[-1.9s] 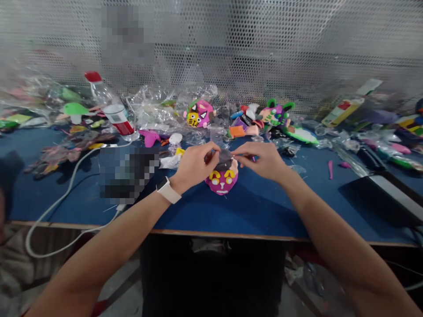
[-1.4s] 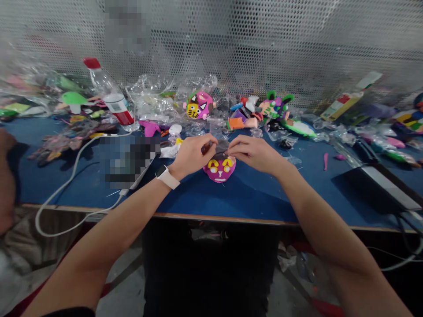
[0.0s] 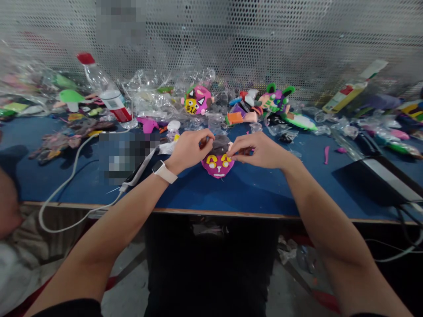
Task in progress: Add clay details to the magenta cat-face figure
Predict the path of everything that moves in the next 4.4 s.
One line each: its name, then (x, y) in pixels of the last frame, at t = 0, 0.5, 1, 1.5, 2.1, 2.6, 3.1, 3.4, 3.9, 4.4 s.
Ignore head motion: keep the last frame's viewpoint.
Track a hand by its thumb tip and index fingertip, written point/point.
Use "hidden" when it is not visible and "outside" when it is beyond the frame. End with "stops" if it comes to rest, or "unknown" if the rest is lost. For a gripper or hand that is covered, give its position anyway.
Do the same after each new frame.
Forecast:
tiny clay detail piece: hidden hidden hidden hidden hidden hidden (213, 143) (213, 143) (222, 139) (232, 134)
left hand: (211, 141)/(212, 142) (211, 142)/(213, 143) (211, 142)/(213, 143) (211, 142)/(213, 144) (211, 142)/(213, 144) (212, 142)/(213, 144) (207, 135)/(216, 123) (216, 144)/(226, 117) (224, 140)/(222, 141) (205, 123)/(205, 131)
right hand: (232, 158)/(227, 159) (232, 160)/(231, 161) (232, 160)/(230, 162) (233, 159)/(230, 159) (232, 160)/(231, 159) (234, 160)/(232, 161) (231, 143)/(229, 141) (217, 149)/(211, 141) (227, 142)/(219, 140) (234, 136)/(229, 135)

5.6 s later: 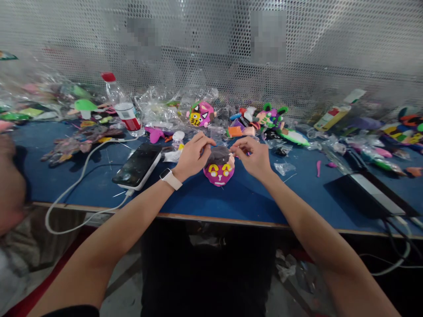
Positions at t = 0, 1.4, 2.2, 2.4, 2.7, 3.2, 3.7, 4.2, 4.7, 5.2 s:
tiny clay detail piece: (231, 151) (228, 156) (230, 152) (229, 153) (229, 154) (228, 154) (227, 157) (228, 162) stops
right hand: (231, 146)/(233, 148) (227, 154)/(231, 155) (230, 151)/(226, 144) (227, 154)/(226, 150) (227, 154)/(229, 154) (227, 155)/(227, 154) (227, 158)/(226, 157) (229, 166)/(227, 163) (231, 166)/(229, 165) (231, 167)/(229, 167)

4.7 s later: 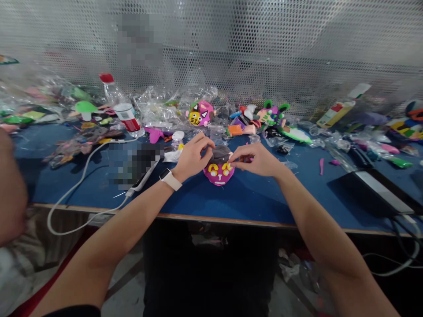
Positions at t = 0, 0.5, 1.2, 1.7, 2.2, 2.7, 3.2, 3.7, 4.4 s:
tiny clay detail piece: (229, 163) (228, 165) (229, 164) (229, 162) (229, 163) (228, 166) (229, 164) (221, 149) (223, 151)
left hand: (209, 148)/(214, 150) (210, 148)/(214, 150) (210, 148)/(214, 151) (210, 148)/(214, 151) (210, 148)/(214, 151) (210, 149)/(214, 151) (210, 150)/(216, 151) (217, 152)/(224, 131) (224, 156)/(224, 140)
right hand: (230, 165)/(229, 165) (230, 166)/(229, 166) (231, 164)/(230, 165) (230, 163)/(231, 164) (230, 165)/(231, 166) (230, 166)/(236, 168) (230, 166)/(234, 168) (225, 153)/(222, 147) (227, 153)/(222, 153)

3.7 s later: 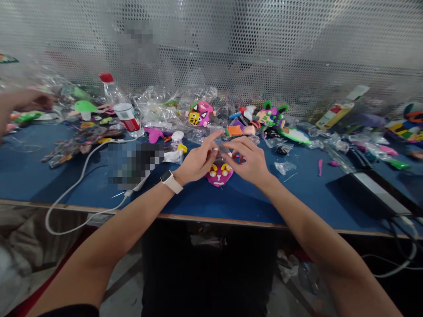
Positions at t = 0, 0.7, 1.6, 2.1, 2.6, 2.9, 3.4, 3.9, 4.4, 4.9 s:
tiny clay detail piece: (220, 150) (222, 152) (238, 142) (229, 150) (227, 151) (227, 151) (226, 153) (226, 153) (225, 152) (224, 158)
left hand: (216, 153)/(223, 132) (223, 157)/(223, 141) (217, 149)/(220, 147) (220, 151)/(216, 152) (218, 149)/(217, 151) (218, 148)/(219, 149) stops
right hand: (224, 154)/(220, 148) (226, 154)/(220, 154) (242, 138)/(240, 136) (229, 147)/(230, 149) (226, 150)/(227, 149) (226, 151)/(225, 150) (225, 153)/(226, 152) (226, 153)/(227, 153) (226, 154)/(224, 152) (226, 160)/(223, 159)

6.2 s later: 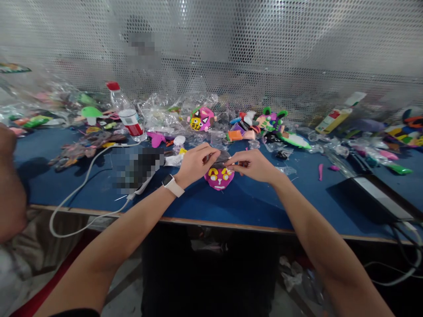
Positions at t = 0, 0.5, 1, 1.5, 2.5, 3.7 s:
left hand: (220, 153)/(220, 155) (219, 153)/(219, 155) (219, 153)/(219, 155) (219, 153)/(219, 156) (223, 163)/(230, 150) (224, 165)/(226, 161)
right hand: (228, 167)/(224, 168) (227, 167)/(228, 168) (228, 166)/(228, 169) (227, 169)/(227, 170) (226, 162)/(219, 160) (230, 161)/(222, 161)

